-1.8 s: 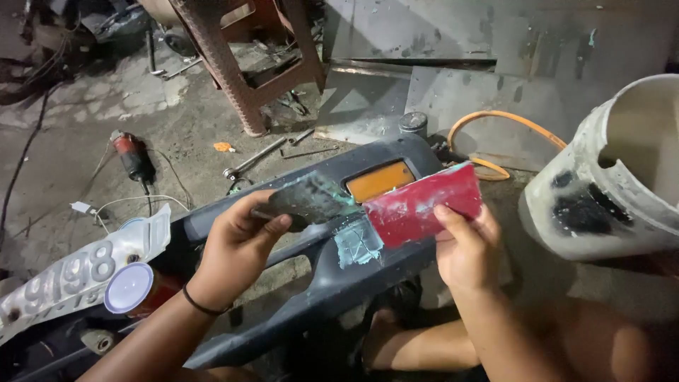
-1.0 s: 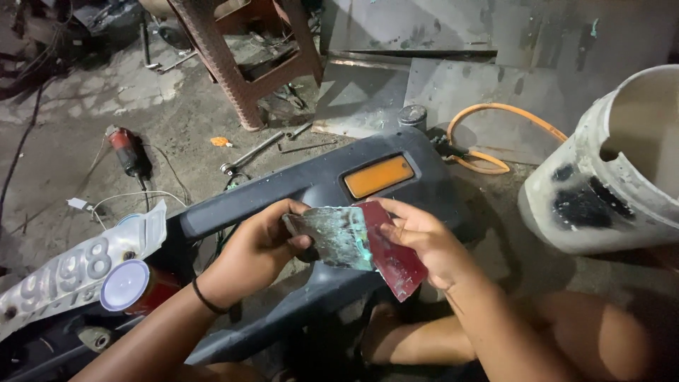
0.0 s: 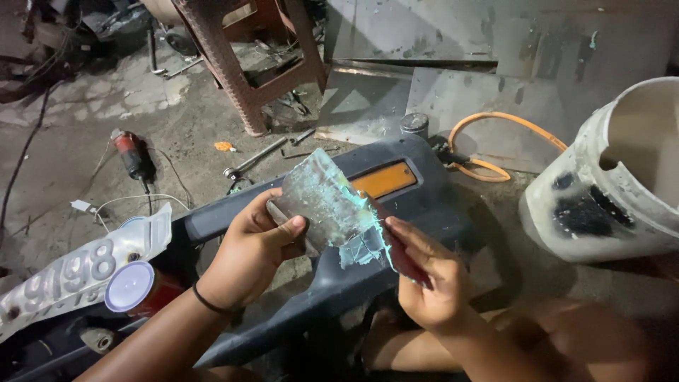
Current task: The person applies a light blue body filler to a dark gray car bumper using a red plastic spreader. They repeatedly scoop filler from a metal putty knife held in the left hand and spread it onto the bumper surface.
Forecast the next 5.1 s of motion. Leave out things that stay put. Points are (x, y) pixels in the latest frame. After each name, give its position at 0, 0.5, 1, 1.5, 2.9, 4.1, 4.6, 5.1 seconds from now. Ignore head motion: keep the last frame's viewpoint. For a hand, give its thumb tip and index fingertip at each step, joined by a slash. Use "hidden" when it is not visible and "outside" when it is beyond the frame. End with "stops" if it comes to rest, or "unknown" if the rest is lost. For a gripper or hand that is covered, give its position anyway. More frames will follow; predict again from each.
red plastic spreader: (398, 253) (434, 198) (403, 213) (400, 216) (352, 245) (352, 272) (357, 250) (350, 244)
metal putty knife: (320, 202) (310, 203) (321, 198) (341, 214) (282, 193) stops
left hand: (302, 217)/(300, 201) (293, 217)/(296, 196) (299, 219)/(300, 193) (324, 236)/(333, 218) (272, 206)/(268, 191) stops
right hand: (401, 254)/(393, 231) (445, 207)/(463, 195) (425, 215)/(434, 196) (421, 221)/(427, 196) (363, 244)/(353, 242) (364, 273)/(351, 268) (371, 246)/(362, 245) (357, 250)/(346, 244)

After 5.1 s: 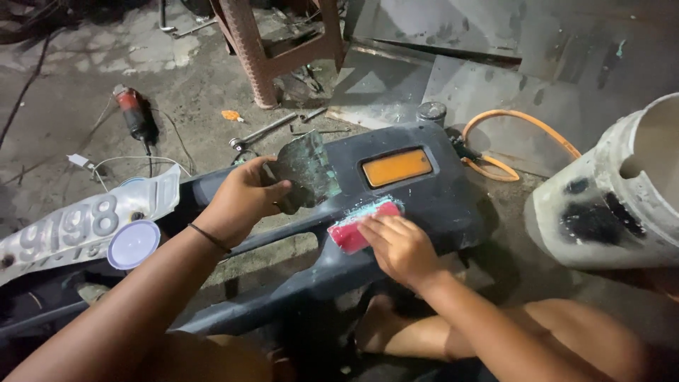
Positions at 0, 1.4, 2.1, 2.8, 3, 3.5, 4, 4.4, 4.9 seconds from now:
red plastic spreader: (363, 228) (380, 248) (423, 208) (524, 114) (526, 116) (534, 102) (434, 120) (408, 136) (372, 49)
metal putty knife: (302, 172) (312, 182) (296, 157) (303, 166) (304, 181) (315, 157) (342, 128) (312, 133) (275, 132)
left hand: (294, 183)/(290, 165) (302, 191)/(304, 172) (284, 173)/(282, 148) (280, 186)/(290, 158) (283, 196)/(287, 173) (283, 183)/(278, 156) (318, 147)/(321, 124) (285, 156)/(286, 138) (259, 148)/(256, 128)
right hand: (370, 235)/(358, 228) (389, 245)/(385, 244) (394, 248)/(387, 247) (565, 126)/(572, 133) (551, 133)/(548, 115) (527, 131)/(591, 166) (444, 130)/(438, 97) (411, 151)/(420, 123) (367, 61)/(379, 69)

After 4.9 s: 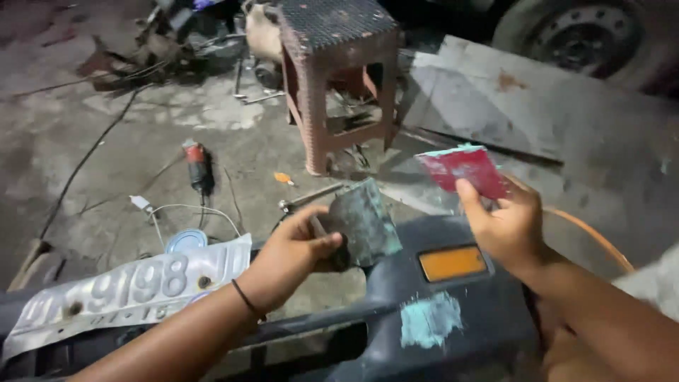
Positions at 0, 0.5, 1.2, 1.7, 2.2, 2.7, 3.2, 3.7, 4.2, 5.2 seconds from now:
red plastic spreader: (464, 172) (494, 280) (513, 320) (459, 288) (493, 248) (482, 271) (466, 280) (459, 297) (464, 304) (485, 281)
metal putty knife: (359, 224) (378, 256) (410, 270) (401, 272) (400, 282) (430, 316) (434, 328) (432, 335) (430, 332) (395, 273)
left hand: (343, 237)/(341, 217) (356, 276)/(356, 251) (392, 286)/(386, 267) (384, 288)/(381, 270) (380, 290)/(379, 266) (407, 316)/(412, 291) (414, 324)/(421, 295) (409, 330)/(416, 297) (410, 326)/(418, 297) (373, 282)/(372, 251)
right hand: (458, 181)/(468, 189) (492, 288)/(500, 278) (502, 325)/(509, 295) (459, 302)/(458, 272) (505, 254)/(514, 227) (497, 264)/(480, 225) (480, 273)/(461, 235) (470, 288)/(454, 249) (473, 295)/(455, 255) (504, 276)/(495, 240)

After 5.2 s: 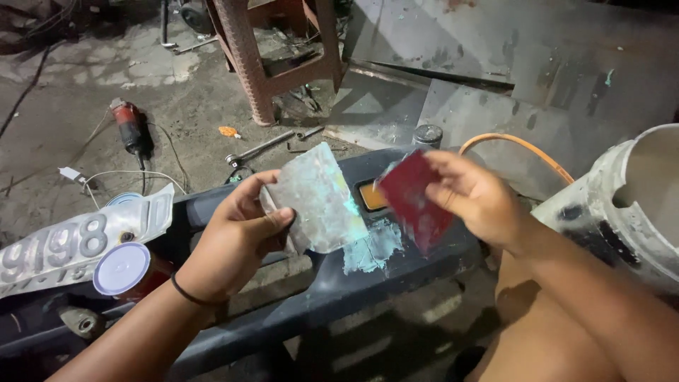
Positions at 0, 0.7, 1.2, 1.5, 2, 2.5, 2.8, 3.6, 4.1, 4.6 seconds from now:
red plastic spreader: (415, 199) (373, 215) (375, 230) (394, 215) (398, 209) (405, 186) (411, 182) (420, 181) (350, 245) (352, 269)
metal putty knife: (315, 202) (332, 229) (322, 226) (317, 209) (326, 192) (307, 184) (316, 181) (324, 192) (272, 179) (278, 182)
left hand: (291, 212)/(289, 182) (315, 232)/(317, 205) (307, 231)/(305, 203) (300, 216)/(299, 187) (307, 209)/(301, 186) (286, 204)/(283, 169) (301, 208)/(297, 175) (312, 216)/(309, 185) (261, 192)/(258, 168) (269, 198)/(267, 175)
right hand: (431, 191)/(424, 156) (391, 200)/(378, 202) (396, 214)/(380, 220) (409, 210)/(397, 202) (398, 213)/(394, 210) (413, 195)/(420, 179) (425, 183)/(429, 153) (439, 183)/(445, 152) (368, 249)/(356, 245) (376, 269)/(364, 265)

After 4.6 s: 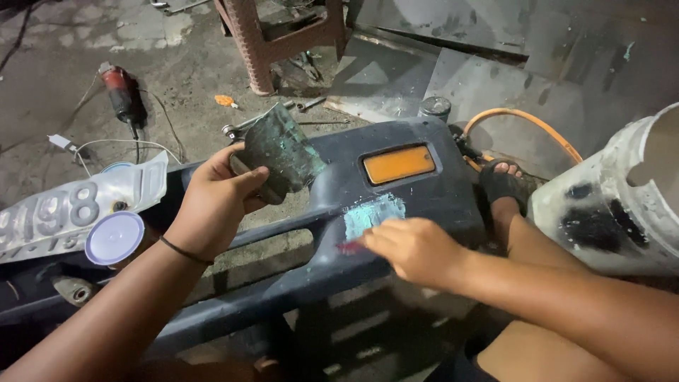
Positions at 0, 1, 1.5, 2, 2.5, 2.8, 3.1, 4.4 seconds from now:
red plastic spreader: (354, 245) (359, 227) (361, 222) (370, 238) (380, 242) (365, 224) (370, 218) (367, 228)
metal putty knife: (278, 154) (288, 157) (295, 162) (298, 162) (296, 159) (296, 159) (294, 161) (304, 161)
left hand: (269, 170)/(266, 146) (276, 174)/(279, 151) (282, 177)/(285, 155) (283, 176)/(286, 154) (283, 175)/(284, 151) (280, 175)/(282, 152) (282, 177)/(285, 153) (289, 176)/(294, 153)
right hand: (379, 246)/(367, 241) (379, 229)/(368, 225) (360, 229)/(365, 223) (386, 237)/(383, 237) (402, 267)/(374, 251) (383, 225)/(376, 223) (376, 228)/(367, 220) (384, 225)/(381, 229)

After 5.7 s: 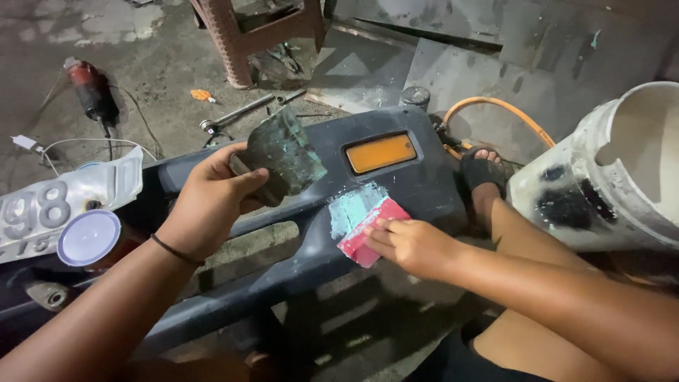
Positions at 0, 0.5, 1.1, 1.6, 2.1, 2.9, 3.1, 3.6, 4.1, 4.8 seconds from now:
red plastic spreader: (371, 232) (358, 205) (355, 207) (369, 189) (369, 223) (373, 226) (370, 210) (368, 219) (362, 208) (357, 203)
right hand: (385, 249)/(369, 241) (364, 214)/(354, 207) (367, 204)/(375, 210) (384, 189)/(378, 179) (373, 239)/(361, 233) (380, 239)/(363, 231) (380, 216)/(365, 214) (370, 230)/(360, 221) (374, 219)/(358, 211) (365, 208)/(357, 204)

